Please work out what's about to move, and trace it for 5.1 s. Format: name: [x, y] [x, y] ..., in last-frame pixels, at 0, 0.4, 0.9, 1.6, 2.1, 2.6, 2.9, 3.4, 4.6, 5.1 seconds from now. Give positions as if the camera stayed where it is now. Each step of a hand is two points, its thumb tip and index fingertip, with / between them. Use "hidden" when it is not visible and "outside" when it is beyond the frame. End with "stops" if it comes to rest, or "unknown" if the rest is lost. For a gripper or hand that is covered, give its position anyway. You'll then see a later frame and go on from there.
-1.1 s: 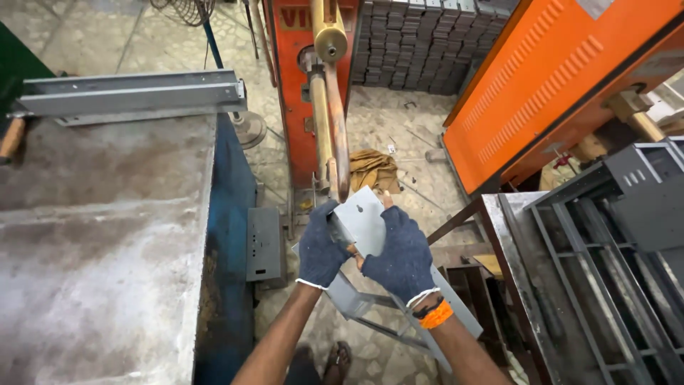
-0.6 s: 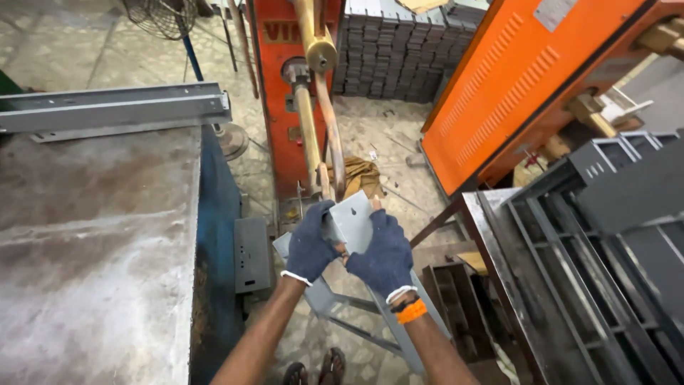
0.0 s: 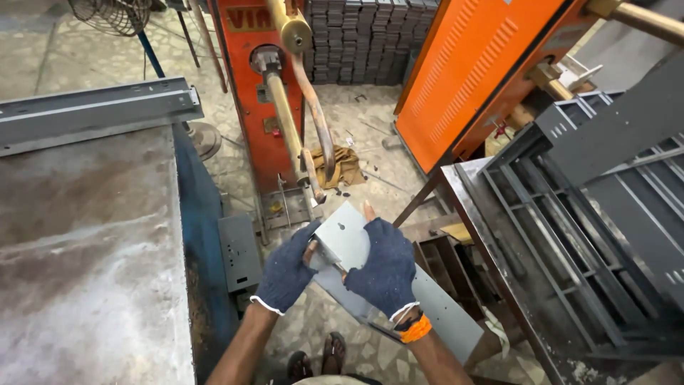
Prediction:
grey sheet-metal frame: [379, 280] [373, 292] [351, 268] [311, 261] [306, 259] [309, 295] [301, 307] [305, 300] [282, 257] [285, 257]
small flat metal strip: [328, 253] [314, 262] [248, 220] [377, 234] [100, 145] [274, 215] [304, 222] [282, 217] [279, 165] [276, 169]
left hand: [320, 250]/[317, 224] [300, 271]/[297, 248] [252, 231]/[256, 245] [374, 238]/[374, 230] [134, 178]/[146, 175] [267, 225]/[271, 240] [302, 233]/[306, 251] [283, 227]/[287, 242] [277, 177]/[281, 185] [274, 179]/[281, 188]
right hand: [347, 272]/[370, 203] [339, 285]/[357, 213] [398, 296]/[439, 197] [389, 280]/[388, 254] [381, 283]/[394, 273] [379, 294]/[383, 281] [367, 290]/[363, 261] [354, 260]/[355, 227] [315, 216]/[314, 173] [317, 222]/[317, 181]

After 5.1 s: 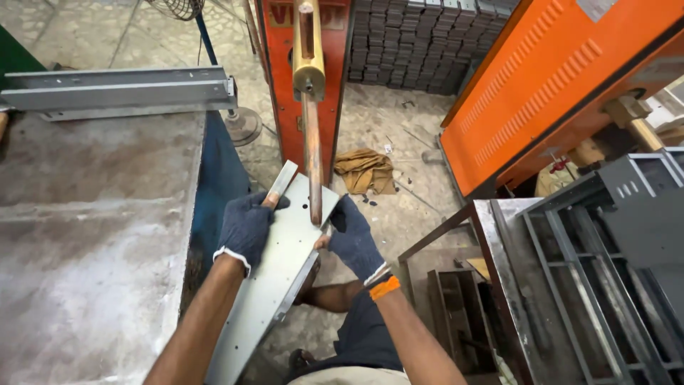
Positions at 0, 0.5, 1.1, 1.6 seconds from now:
grey sheet-metal frame: [273, 278] [272, 281] [271, 281] [281, 267]
small flat metal strip: [281, 183] [298, 241] [296, 259] [364, 223]
left hand: [276, 195]/[283, 204] [284, 241]/[286, 241] [282, 264]/[280, 254] [301, 224]/[292, 197]
right hand: [316, 246]/[327, 200] [314, 251]/[335, 230] [297, 260]/[319, 252] [363, 223]/[360, 215]

